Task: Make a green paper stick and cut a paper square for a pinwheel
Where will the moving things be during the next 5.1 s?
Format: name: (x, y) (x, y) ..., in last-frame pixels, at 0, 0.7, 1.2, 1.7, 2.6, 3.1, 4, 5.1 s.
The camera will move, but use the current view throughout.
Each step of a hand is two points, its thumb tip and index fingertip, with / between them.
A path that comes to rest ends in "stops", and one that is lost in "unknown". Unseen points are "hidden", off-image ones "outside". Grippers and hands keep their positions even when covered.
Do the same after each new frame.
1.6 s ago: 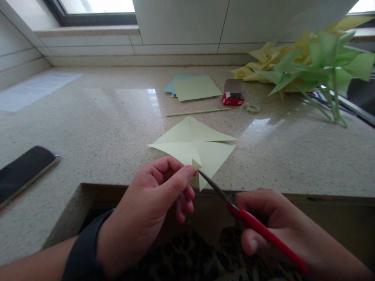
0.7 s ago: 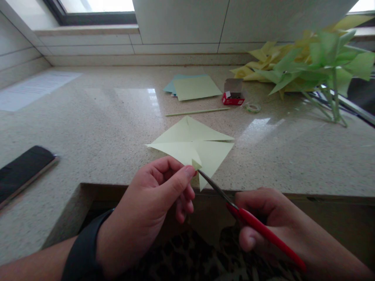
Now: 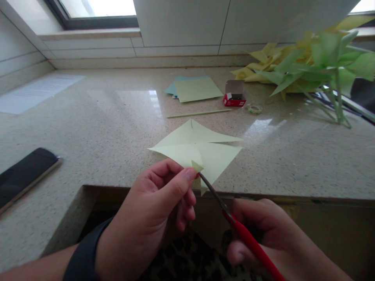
light green paper square with diagonal cuts: (196, 144) (186, 143) (187, 143) (194, 146) (195, 146) (197, 147) (204, 153) (216, 159)
red-handled scissors: (230, 218) (221, 220) (230, 222) (234, 222) (239, 223) (256, 228) (265, 174) (352, 179)
left hand: (204, 168)/(190, 186) (200, 166)/(188, 188) (197, 166)/(187, 182) (199, 171)/(193, 186) (200, 172)/(195, 185) (199, 170)/(195, 185) (222, 200)/(214, 207) (203, 193)/(205, 198)
right hand: (217, 258)/(230, 251) (201, 243)/(225, 245) (215, 250)/(230, 254) unknown

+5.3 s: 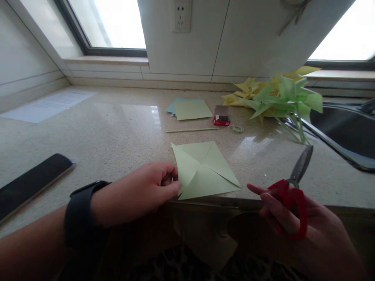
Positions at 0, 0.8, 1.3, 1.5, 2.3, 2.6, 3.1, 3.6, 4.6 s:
light green paper square with diagonal cuts: (202, 164) (204, 166) (205, 166) (204, 166) (212, 169) (210, 169) (198, 176) stops
red-handled scissors: (292, 187) (271, 196) (272, 194) (264, 199) (255, 210) (254, 209) (257, 216) (262, 214) (260, 218)
left hand: (183, 184)/(179, 194) (173, 166)/(172, 169) (206, 247)/(215, 255) (212, 235)/(218, 234) (220, 229)/(221, 212) (218, 230)/(221, 215) (220, 225)/(209, 213) (217, 230)/(209, 211) (215, 231)/(204, 222)
right hand: (259, 194)/(262, 199) (251, 214)/(245, 198) (244, 204)/(247, 204) (240, 210)/(240, 204) (224, 213)/(232, 213) (223, 211)/(230, 210) (221, 221)/(233, 222) (222, 219)/(235, 220) (223, 226)/(234, 222)

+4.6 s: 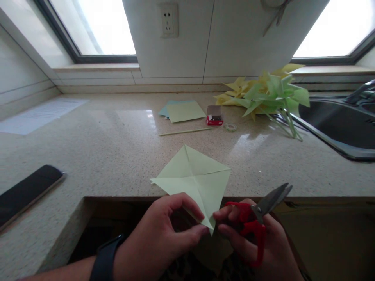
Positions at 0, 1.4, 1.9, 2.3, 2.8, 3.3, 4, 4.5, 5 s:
light green paper square with diagonal cuts: (193, 176) (197, 168) (193, 169) (190, 170) (189, 170) (189, 170) (189, 173) (189, 176) (192, 177)
red-handled scissors: (255, 215) (235, 194) (231, 193) (231, 192) (230, 192) (229, 192) (236, 224) (253, 194) (233, 201)
left hand: (211, 233)/(201, 224) (207, 218)/(206, 229) (205, 216)/(200, 223) (208, 215)/(206, 216) (207, 216)/(205, 223) (207, 214)/(208, 219) (205, 207)/(201, 220) (208, 214)/(211, 203) (212, 218)/(215, 207)
right hand: (220, 227)/(230, 222) (207, 210)/(214, 213) (203, 208)/(213, 214) (201, 206)/(211, 213) (202, 205)/(210, 213) (202, 207)/(210, 213) (226, 239)/(229, 243) (222, 206)/(232, 212) (207, 213)/(214, 212)

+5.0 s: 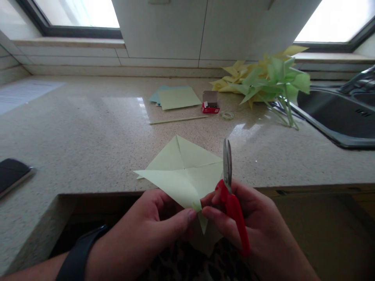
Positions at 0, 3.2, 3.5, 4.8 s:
light green paper square with diagonal cuts: (184, 169) (178, 162) (178, 162) (172, 161)
red-handled scissors: (229, 194) (231, 230) (231, 229) hidden
left hand: (206, 214)/(209, 201) (193, 194)/(186, 216) (192, 194)/(185, 216) (191, 187)/(183, 208)
right hand: (200, 208)/(208, 206) (231, 255)/(228, 241) (229, 255)/(232, 246) unknown

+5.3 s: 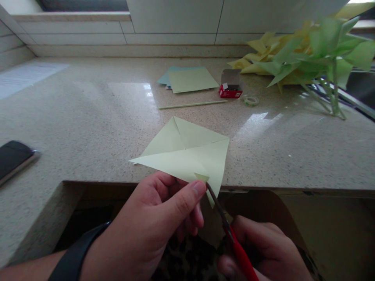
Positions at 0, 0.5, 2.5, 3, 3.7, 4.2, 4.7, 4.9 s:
light green paper square with diagonal cuts: (185, 151) (184, 150) (195, 152) (196, 152) (196, 152) (197, 150) (201, 154) (202, 156)
red-handled scissors: hidden hidden (249, 238) (250, 237) (250, 236) (255, 236) (303, 213) (333, 193)
left hand: (216, 182)/(201, 215) (211, 180)/(195, 212) (210, 180)/(201, 205) (211, 184)/(201, 209) (212, 184)/(200, 209) (210, 181)/(196, 204) (217, 193)/(209, 200) (221, 205)/(215, 189)

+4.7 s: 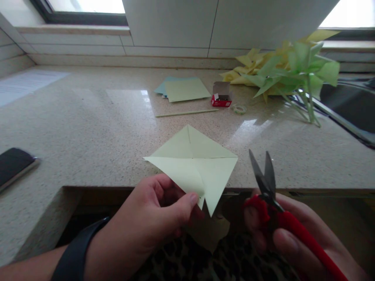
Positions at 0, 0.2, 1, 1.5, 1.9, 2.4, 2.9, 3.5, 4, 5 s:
light green paper square with diagonal cuts: (193, 159) (194, 161) (195, 158) (215, 170) (207, 163) (207, 160) (205, 163) (212, 167) (213, 167) (220, 170)
red-handled scissors: (278, 209) (294, 189) (250, 188) (315, 183) (291, 200) (275, 195) (271, 204) (260, 210) (286, 212) (254, 201)
left hand: (206, 194)/(200, 200) (210, 204)/(205, 190) (220, 204)/(212, 206) (202, 189)/(190, 201) (174, 171)/(164, 187) (165, 160)/(161, 168) (210, 234)/(207, 235) (211, 229)/(205, 208) (214, 220)/(204, 221) (216, 216)/(207, 223)
right hand: (268, 229)/(251, 213) (251, 201)/(252, 222) (209, 203)/(220, 200) (265, 190)/(264, 189) (264, 208)/(262, 212) (241, 206)/(245, 208) (233, 212)/(231, 210) (224, 219)/(227, 221) (230, 223)/(234, 227) (211, 217)/(221, 217)

